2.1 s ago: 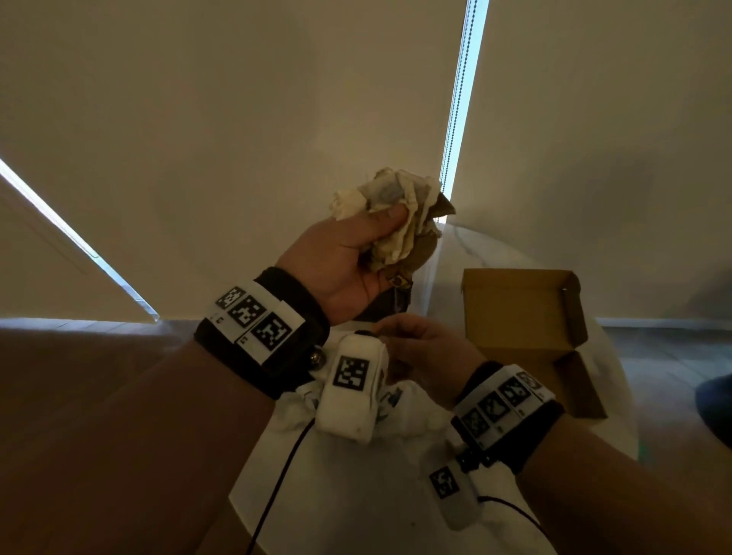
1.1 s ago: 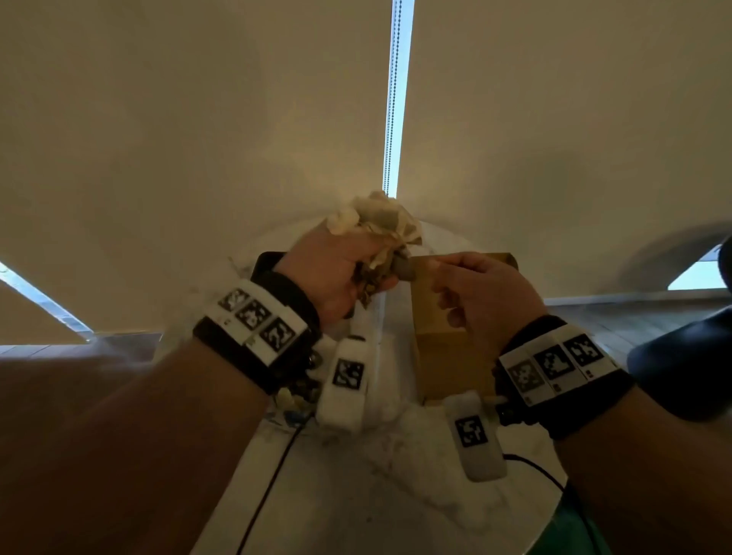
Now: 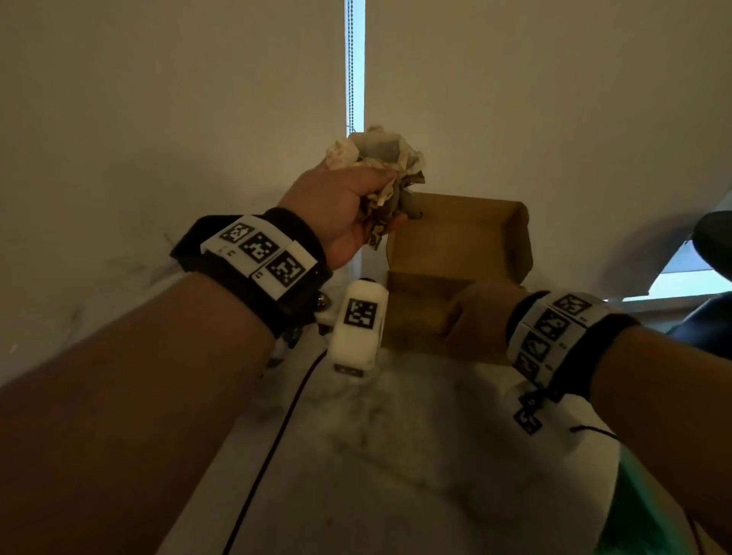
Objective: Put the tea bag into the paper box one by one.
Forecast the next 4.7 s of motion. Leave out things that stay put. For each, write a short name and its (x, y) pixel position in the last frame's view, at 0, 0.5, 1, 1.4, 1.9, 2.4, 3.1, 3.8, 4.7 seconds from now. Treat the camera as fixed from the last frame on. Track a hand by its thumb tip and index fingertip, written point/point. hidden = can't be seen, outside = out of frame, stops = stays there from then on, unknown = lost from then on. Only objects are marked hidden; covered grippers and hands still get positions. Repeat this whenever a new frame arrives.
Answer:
bunch of tea bags: (383, 174) (378, 253) (377, 241) (395, 256) (402, 267) (357, 256) (291, 249) (300, 243) (287, 245)
brown paper box: (452, 275) (462, 354) (468, 341) (433, 340) stops
dark tea bag with tag: hidden hidden hidden hidden (429, 298) (394, 282) (409, 305) (438, 268) (451, 265)
left hand: (390, 172)/(399, 162) (388, 249)/(403, 233) (390, 237)/(403, 227) (409, 252)/(421, 236) (415, 266)/(428, 248) (366, 248)/(382, 227) (296, 239)/(316, 229) (293, 229)/(312, 223) (275, 224)/(302, 219)
right hand: (443, 342)/(446, 339) (444, 406)/(439, 392) (462, 379)/(450, 385) (453, 388)/(436, 398) (450, 300)/(456, 307) (397, 275)/(394, 254) (382, 271)/(367, 266) (440, 226)/(420, 229) (445, 225)/(434, 223)

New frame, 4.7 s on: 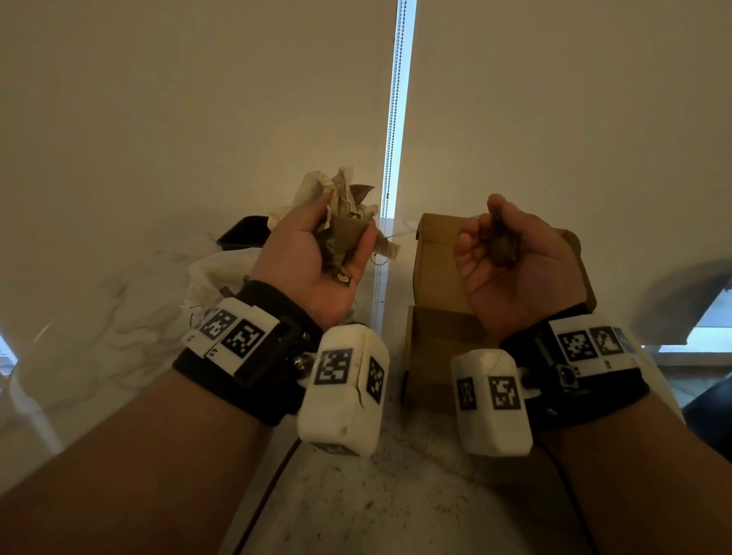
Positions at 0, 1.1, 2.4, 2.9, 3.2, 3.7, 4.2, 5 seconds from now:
bunch of tea bags: (341, 217) (358, 240) (412, 293) (408, 303) (392, 280) (347, 228) (380, 280) (383, 273)
dark tea bag with tag: (502, 244) (518, 241) (498, 244) (490, 247) (495, 246) (459, 290) (472, 243) (427, 276)
left hand: (334, 193)/(356, 196) (358, 224)/(358, 214) (437, 280)/(441, 279) (440, 279)/(436, 286) (417, 254)/(415, 262) (358, 201)/(365, 216) (414, 278)/(409, 287) (412, 249)/(400, 260)
right hand: (498, 203)/(488, 200) (522, 198)/(507, 191) (508, 201)/(485, 193) (496, 204)/(473, 197) (494, 203)/(486, 199) (449, 255)/(420, 278) (476, 219)/(457, 202) (428, 245)/(421, 247)

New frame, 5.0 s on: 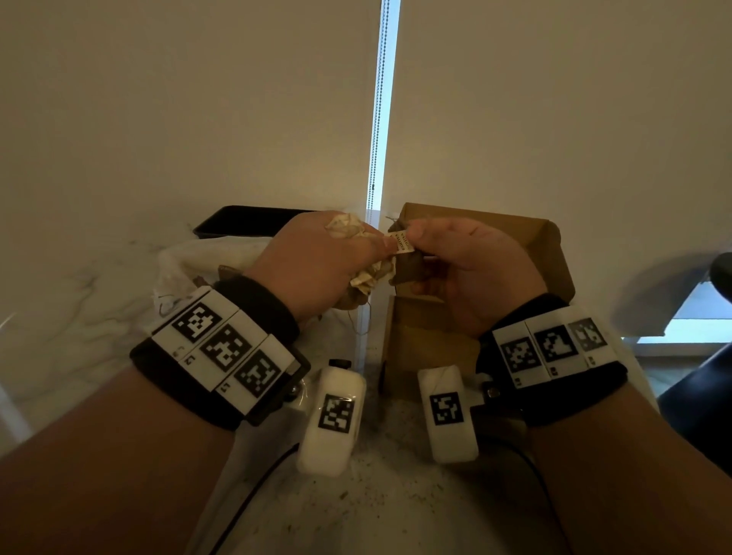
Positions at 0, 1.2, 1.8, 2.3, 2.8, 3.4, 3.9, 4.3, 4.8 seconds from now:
bunch of tea bags: (364, 261) (386, 286) (354, 252) (351, 252) (357, 256) (351, 251) (343, 246) (332, 237) (368, 263)
dark tea bag with tag: (408, 263) hidden (410, 323) stops
large pale tea bag: hidden hidden (383, 235) (378, 226) (387, 234) (393, 238) (393, 232) (406, 224) (413, 256)
left hand: (392, 236)/(381, 248) (405, 312)/(389, 317) (370, 211)/(381, 230) (360, 206)/(379, 230) (369, 218)/(386, 238) (365, 210)/(381, 223) (348, 204)/(364, 216) (331, 204)/(345, 216) (393, 226)/(385, 249)
right hand: (409, 231)/(402, 234) (411, 303)/(416, 288) (407, 215)/(411, 219) (371, 230)/(380, 228) (379, 231)/(386, 235) (404, 225)/(406, 227) (419, 217)/(418, 216) (449, 203)/(446, 196) (430, 212)/(423, 212)

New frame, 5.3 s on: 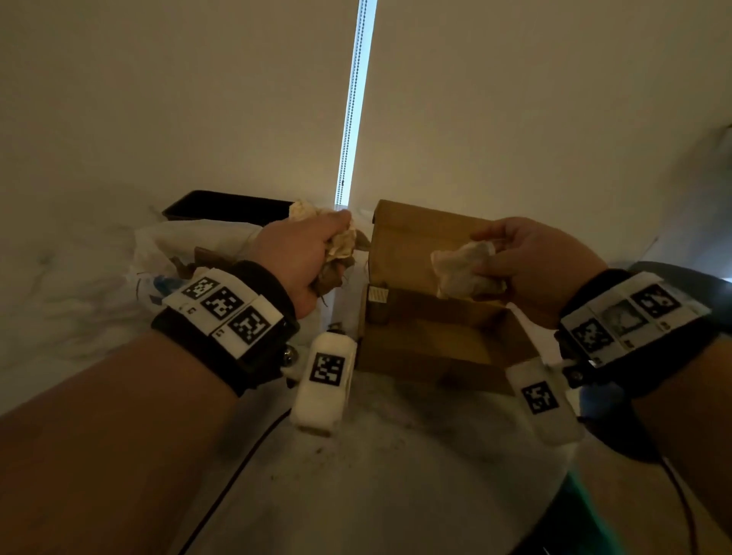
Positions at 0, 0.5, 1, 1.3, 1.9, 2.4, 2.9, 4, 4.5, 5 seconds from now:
large pale tea bag: (463, 272) (488, 337) (498, 351) hidden hidden hidden hidden (473, 338) stops
pale square tea bag: hidden hidden hidden hidden (323, 222) (332, 233) (369, 219) (418, 225) (434, 327) (438, 337)
left hand: (348, 211)/(359, 236) (347, 202)/(348, 221) (346, 201)/(347, 221) (348, 187)/(367, 228) (299, 172)/(356, 213) (329, 179)/(371, 225) (354, 218)/(361, 228) (337, 203)/(343, 223) (346, 207)/(352, 223) (345, 209)/(349, 225)
right hand: (470, 269)/(465, 241) (485, 299)/(476, 299) (462, 337)/(471, 341) (417, 359)/(410, 357) (330, 217)/(340, 234) (347, 232)/(340, 249) (378, 208)/(371, 231) (430, 224)/(424, 221) (442, 316)/(432, 302) (425, 321)/(423, 320)

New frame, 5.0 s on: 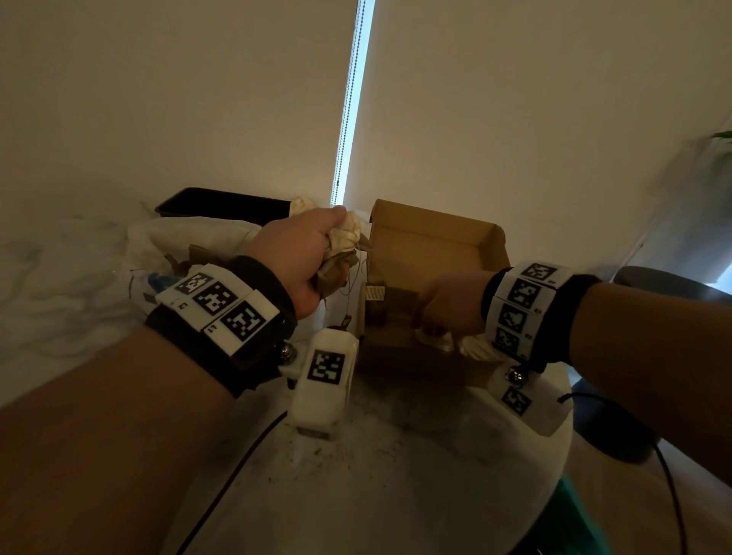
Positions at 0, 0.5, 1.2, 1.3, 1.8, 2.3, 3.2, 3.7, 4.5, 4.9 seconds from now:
bunch of tea bags: (340, 246) (338, 242) (333, 247) (336, 244) (328, 227) (331, 240) (331, 236) (328, 235) (323, 220) (307, 209)
pale square tea bag: hidden hidden hidden hidden (341, 218) (359, 225) (433, 330) (433, 332) (421, 318) (421, 318)
dark tea bag with tag: hidden hidden hidden hidden hidden (340, 270) (333, 263) (331, 260) (333, 241) (339, 235)
left hand: (343, 209)/(346, 225) (341, 196)/(355, 223) (337, 223)/(350, 230) (339, 226)/(351, 232) (325, 214)/(349, 224) (343, 202)/(347, 220) (332, 192)/(336, 218) (328, 191)/(331, 220) (318, 189)/(342, 200) (304, 189)/(326, 198)
right hand: (421, 322)/(419, 321) (405, 269)/(401, 272) (344, 246)/(339, 239) (353, 239)/(349, 237) (333, 261)/(357, 233) (370, 233)/(365, 245) (449, 318)/(446, 328) (455, 331)/(458, 341) (340, 218)/(352, 239) (336, 222)/(334, 226)

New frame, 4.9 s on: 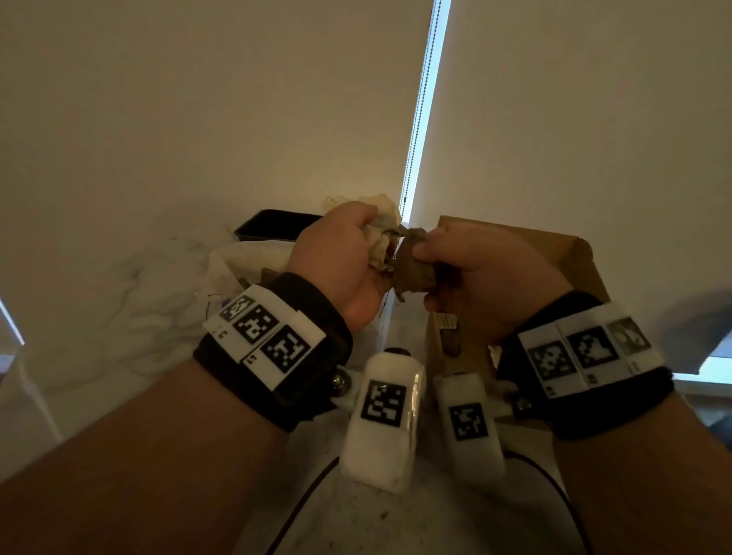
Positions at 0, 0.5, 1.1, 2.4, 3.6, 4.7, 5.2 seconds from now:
bunch of tea bags: (377, 232) (379, 246) (388, 254) (412, 284) (404, 261) hidden (415, 265)
dark tea bag with tag: (413, 263) (470, 249) (514, 233) (510, 240) (440, 282) hidden hidden
left hand: (374, 212)/(397, 220) (382, 207)/(376, 228) (398, 235)/(405, 230) (441, 278)/(432, 290) (430, 248)/(428, 254) unknown
right hand: (410, 250)/(407, 253) (474, 240)/(453, 208) (521, 222)/(516, 198) (519, 216)/(498, 192) (444, 260)/(434, 247) unknown

